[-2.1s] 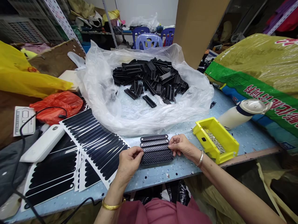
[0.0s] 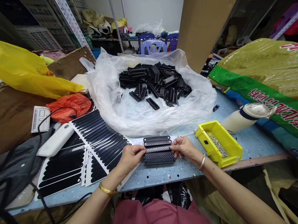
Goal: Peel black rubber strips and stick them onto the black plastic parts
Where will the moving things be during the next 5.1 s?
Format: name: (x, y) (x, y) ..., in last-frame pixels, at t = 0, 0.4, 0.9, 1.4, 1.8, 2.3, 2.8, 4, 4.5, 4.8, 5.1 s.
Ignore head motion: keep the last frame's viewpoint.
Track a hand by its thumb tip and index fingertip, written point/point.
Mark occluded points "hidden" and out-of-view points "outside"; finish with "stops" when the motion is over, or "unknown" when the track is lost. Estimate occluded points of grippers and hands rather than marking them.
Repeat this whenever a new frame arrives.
left hand: (145, 151)/(147, 152) (145, 152)/(148, 151) (147, 151)/(146, 151) (147, 150)/(145, 151) (147, 150)/(145, 152) (146, 150)/(144, 149) (146, 150)/(145, 150) (153, 162)/(150, 152) (152, 157)/(150, 148) (149, 160)/(146, 151) (146, 163)/(145, 155)
right hand: (168, 148)/(173, 148) (168, 148)/(172, 148) (168, 148)/(172, 148) (169, 147)/(173, 148) (169, 147)/(173, 149) (170, 148)/(173, 149) (170, 148)/(173, 149) (221, 142)/(218, 143) (208, 143)/(210, 143) (207, 140)/(207, 142) (208, 140)/(210, 143)

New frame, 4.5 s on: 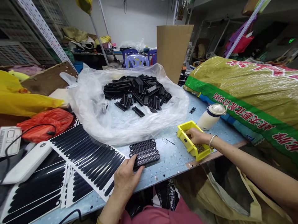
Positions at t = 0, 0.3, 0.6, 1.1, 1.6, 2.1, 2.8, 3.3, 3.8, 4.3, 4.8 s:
left hand: (139, 163)/(137, 155) (136, 166)/(132, 158) (133, 169)/(131, 162) (131, 168)/(129, 163) (134, 165)/(133, 160) (140, 161)/(142, 159) (142, 158)/(144, 159) (139, 156)/(141, 160) (133, 160)/(136, 164) stops
right hand: (188, 141)/(189, 142) (187, 139)/(187, 141) (188, 139)/(190, 142) (182, 135)/(181, 137) (143, 161)/(145, 159) (151, 156)/(148, 157) (152, 156)/(151, 159) (157, 152)/(154, 154) (151, 152)/(158, 157) (152, 152)/(159, 154) (152, 152)/(158, 153)

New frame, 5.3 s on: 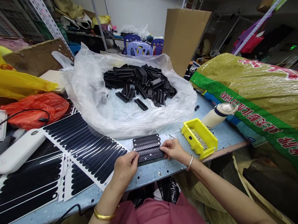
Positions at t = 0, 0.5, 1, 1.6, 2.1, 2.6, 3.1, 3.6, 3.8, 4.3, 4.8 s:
left hand: (137, 155)/(139, 159) (137, 154)/(139, 159) (137, 155)/(139, 159) (137, 155)/(138, 154) (136, 156)/(137, 152) (137, 152)/(135, 159) (137, 153)/(136, 158) (136, 154)/(138, 155) (136, 153)/(138, 155) (137, 152)/(135, 155) (138, 152)/(135, 156)

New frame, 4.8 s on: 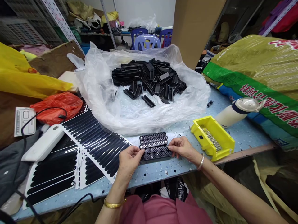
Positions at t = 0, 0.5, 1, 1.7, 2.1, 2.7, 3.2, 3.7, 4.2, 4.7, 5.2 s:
left hand: (144, 149)/(141, 153) (143, 151)/(144, 154) (144, 149)/(142, 152) (146, 149)/(140, 152) (146, 149)/(140, 153) (150, 157)/(153, 158) (144, 158)/(141, 162) stops
right hand: (166, 148)/(169, 149) (167, 147)/(169, 149) (167, 147)/(170, 149) (167, 147)/(169, 148) (167, 147)/(169, 148) (159, 156)/(159, 158) (169, 153)/(169, 153) (166, 153)/(170, 155) (165, 151)/(170, 153) stops

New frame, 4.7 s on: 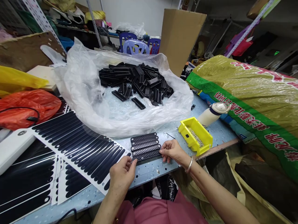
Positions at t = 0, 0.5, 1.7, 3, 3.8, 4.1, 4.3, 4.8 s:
left hand: (136, 159)/(134, 164) (136, 159)/(134, 164) (137, 158)/(134, 164) (136, 158)/(133, 164) (137, 158)/(133, 164) (136, 158)/(133, 164) (137, 158)/(134, 164) (137, 160)/(134, 157)

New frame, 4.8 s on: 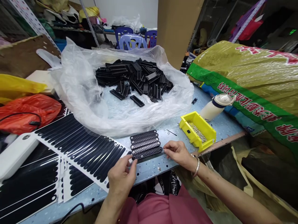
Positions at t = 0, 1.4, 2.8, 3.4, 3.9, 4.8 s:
left hand: (136, 159)/(134, 156) (137, 162)/(135, 159) (133, 161)/(133, 160) (139, 149)/(140, 150) (135, 158)/(137, 156) (135, 158)/(134, 163)
right hand: (163, 150)/(163, 152) (159, 154)/(159, 153) (163, 152)/(162, 150) (152, 145)/(151, 147) (158, 150)/(156, 149) (157, 148)/(161, 150)

